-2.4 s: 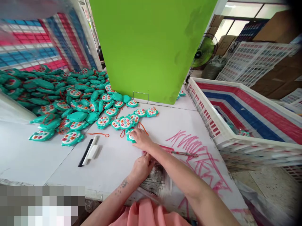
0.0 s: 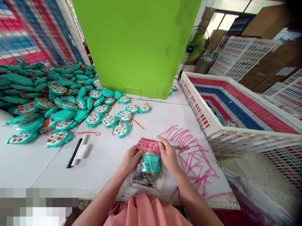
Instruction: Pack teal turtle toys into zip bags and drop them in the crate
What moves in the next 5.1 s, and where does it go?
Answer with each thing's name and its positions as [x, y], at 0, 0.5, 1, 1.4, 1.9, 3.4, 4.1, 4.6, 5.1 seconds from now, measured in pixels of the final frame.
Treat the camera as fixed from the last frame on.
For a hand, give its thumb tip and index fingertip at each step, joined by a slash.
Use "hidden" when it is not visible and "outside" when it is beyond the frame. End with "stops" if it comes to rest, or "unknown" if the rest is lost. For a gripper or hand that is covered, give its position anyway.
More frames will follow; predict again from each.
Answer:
teal turtle toy: [121, 130] [121, 130] [121, 130] [121, 130] [121, 130] [121, 130] [121, 130] [129, 130] [164, 144]
left hand: [145, 149]/[143, 152] [147, 151]/[150, 147] [142, 150]/[144, 149] [144, 151]/[143, 151] [141, 152]/[143, 151] [144, 152]/[144, 156] [148, 158]/[149, 153] [149, 156]/[150, 153] [151, 155]/[150, 154]
right hand: [160, 143]/[157, 137] [148, 148]/[141, 139] [198, 151]/[196, 149] [185, 149]/[179, 146] [165, 152]/[162, 150] [171, 146]/[168, 137] [139, 131]/[135, 125] [133, 136]/[128, 128] [167, 139]/[164, 136]

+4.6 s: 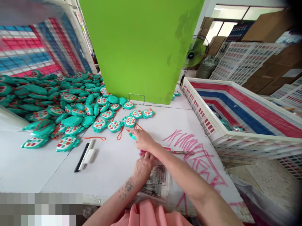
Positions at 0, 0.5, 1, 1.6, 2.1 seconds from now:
teal turtle toy: [134, 134] [168, 149] [165, 144] [156, 161] [157, 160]
left hand: [153, 161]/[154, 158] [155, 160]/[155, 158] [159, 162]/[158, 160] [158, 160]/[157, 159] [158, 157]/[155, 157]
right hand: [138, 140]/[132, 133] [170, 143]/[168, 140] [169, 142]/[167, 138] [154, 150]/[149, 149] [165, 150]/[160, 144]

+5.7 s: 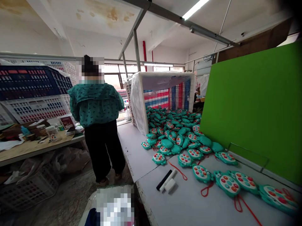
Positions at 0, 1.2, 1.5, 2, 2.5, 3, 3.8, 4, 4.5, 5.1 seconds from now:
teal turtle toy: [201, 173] [201, 173] [201, 173] [201, 173] [194, 189] outside outside outside outside outside
teal turtle toy: [228, 184] [228, 184] [228, 184] [254, 224] [257, 224] stops
teal turtle toy: [245, 181] [245, 181] [245, 181] [251, 196] [261, 200] stops
left hand: [181, 182]/[182, 186] outside outside outside outside outside outside outside outside outside

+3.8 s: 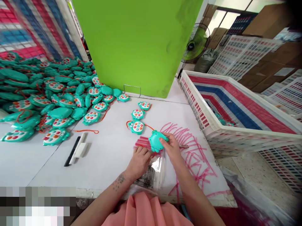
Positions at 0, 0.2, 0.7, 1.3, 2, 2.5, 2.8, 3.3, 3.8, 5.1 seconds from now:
teal turtle toy: [158, 141] [151, 149] [148, 165] [149, 164] [148, 168] [148, 163] [148, 163] [147, 163] [150, 164] hidden
teal turtle toy: [137, 127] [137, 127] [137, 127] [137, 127] [137, 127] [137, 127] [137, 127] [137, 127] [137, 127] [148, 130]
clear printed plastic bag: [150, 173] [149, 173] [147, 172] [147, 167] [147, 171] [146, 165] [147, 165] [146, 166] [148, 167] hidden
left hand: [152, 156]/[153, 156] [151, 155]/[149, 154] [151, 153]/[150, 154] [141, 150]/[140, 148] [144, 151]/[147, 149] [137, 149]/[140, 146] [141, 150]/[141, 151] [135, 148]/[138, 143] [133, 148]/[129, 156] [147, 155]/[146, 144]
right hand: [161, 139]/[162, 134] [153, 143]/[151, 142] [157, 148]/[153, 142] [160, 144]/[157, 140] [144, 146]/[137, 139] [176, 123]/[181, 119] [175, 125]/[176, 122] [162, 144]/[159, 142] [163, 144]/[158, 149] [151, 136]/[147, 126]

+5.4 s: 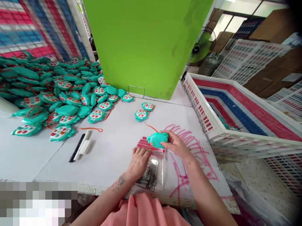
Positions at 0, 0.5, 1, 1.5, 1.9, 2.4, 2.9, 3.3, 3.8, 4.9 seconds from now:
teal turtle toy: [158, 139] [152, 156] [151, 171] [150, 169] [150, 171] [153, 167] [156, 168] [155, 166] [246, 102] [198, 73]
teal turtle toy: [141, 115] [141, 115] [141, 115] [141, 115] [141, 115] [141, 115] [141, 115] [141, 115] [141, 115] [156, 129]
clear printed plastic bag: [150, 173] [150, 171] [150, 172] [150, 169] [150, 173] [152, 168] [153, 169] [153, 167] [247, 102] [198, 73]
left hand: [150, 156]/[152, 154] [150, 156]/[151, 156] [148, 154]/[148, 151] [146, 151]/[145, 152] [147, 154]/[150, 156] [147, 152]/[147, 152] [145, 154]/[147, 150] [140, 150]/[139, 158] [149, 162]/[151, 156] [150, 157]/[149, 144]
right hand: [163, 143]/[161, 133] [158, 139]/[154, 139] [160, 146]/[156, 141] [156, 148]/[151, 142] [147, 150]/[140, 142] [208, 145]/[204, 144] [166, 151]/[165, 148] [168, 147]/[164, 149] [210, 127]/[208, 122] [160, 130]/[157, 121]

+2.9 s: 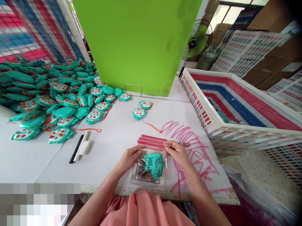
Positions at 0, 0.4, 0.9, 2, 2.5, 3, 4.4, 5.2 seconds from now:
teal turtle toy: [154, 164] [153, 162] [240, 93] [191, 67] hidden hidden hidden hidden
teal turtle toy: [139, 113] [139, 113] [139, 113] [153, 126] [153, 141] [150, 155] [150, 169] [151, 161]
clear printed plastic bag: [151, 166] [151, 164] [241, 93] [191, 67] hidden hidden hidden hidden
clear printed plastic bag: hidden hidden [148, 170] [149, 170] [149, 171] [149, 168] [149, 170] [150, 161]
left hand: [144, 151]/[146, 147] [138, 148]/[138, 156] [148, 159]/[150, 153] [149, 154]/[147, 141] [150, 155]/[151, 154] [149, 152]/[150, 152] [148, 151]/[151, 145] [144, 145]/[144, 146]
right hand: [165, 147]/[163, 144] [166, 143]/[162, 145] [206, 120]/[204, 116] [157, 126]/[154, 118] [156, 144]/[157, 135] [161, 143]/[158, 141] [150, 147]/[144, 139] [183, 138]/[178, 138]

